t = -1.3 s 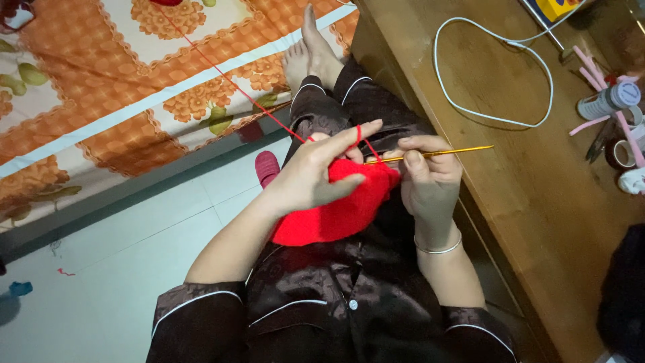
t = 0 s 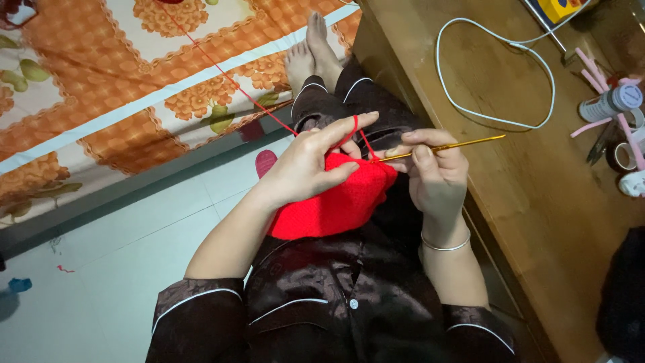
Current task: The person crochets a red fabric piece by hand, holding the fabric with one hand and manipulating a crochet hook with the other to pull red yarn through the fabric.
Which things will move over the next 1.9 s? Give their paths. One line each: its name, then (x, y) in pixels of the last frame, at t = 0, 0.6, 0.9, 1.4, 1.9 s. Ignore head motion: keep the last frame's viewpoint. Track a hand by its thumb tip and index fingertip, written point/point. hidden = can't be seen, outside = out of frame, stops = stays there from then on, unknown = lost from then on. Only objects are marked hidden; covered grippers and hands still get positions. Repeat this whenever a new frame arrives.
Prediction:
red crocheted fabric piece: (338, 205) (332, 208) (345, 212) (346, 211) (352, 204)
gold crochet hook: (439, 148) (421, 175) (404, 195) (438, 202) (440, 180)
left hand: (355, 169)/(374, 116) (356, 167)/(375, 116) (365, 163)/(363, 105) (361, 165)/(372, 116) (353, 166)/(369, 120)
right hand: (421, 146)/(412, 136) (391, 162)/(381, 154) (387, 174)/(376, 170) (415, 186)/(405, 181) (436, 172)/(420, 174)

